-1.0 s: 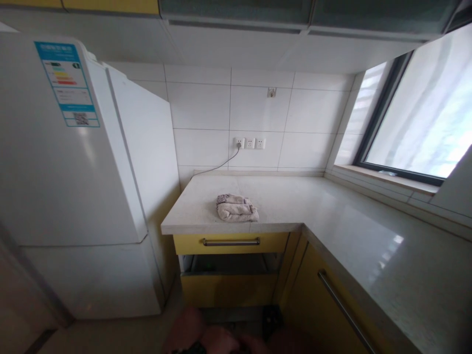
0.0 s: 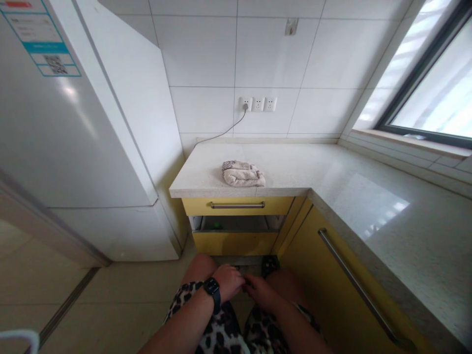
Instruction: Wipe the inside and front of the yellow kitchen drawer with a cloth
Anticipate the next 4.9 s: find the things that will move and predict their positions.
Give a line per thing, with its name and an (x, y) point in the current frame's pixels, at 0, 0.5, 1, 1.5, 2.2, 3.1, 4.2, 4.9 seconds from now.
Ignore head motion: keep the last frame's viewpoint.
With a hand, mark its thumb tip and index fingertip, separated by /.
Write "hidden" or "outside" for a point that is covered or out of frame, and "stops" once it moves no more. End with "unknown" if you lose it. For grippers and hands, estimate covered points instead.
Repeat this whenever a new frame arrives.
left hand: (241, 287)/(239, 288) (234, 297)/(237, 295) (235, 294)/(238, 293) (235, 293)/(238, 293) (235, 294)/(238, 292) (237, 295)/(239, 293) (240, 297)/(241, 296) (241, 298)/(239, 298)
right hand: (245, 287)/(240, 287) (251, 297)/(246, 293) (251, 299)/(245, 294) (251, 297)/(245, 292) (251, 299)/(243, 294) (250, 298)/(244, 293) (250, 301)/(242, 294) (247, 302)/(243, 299)

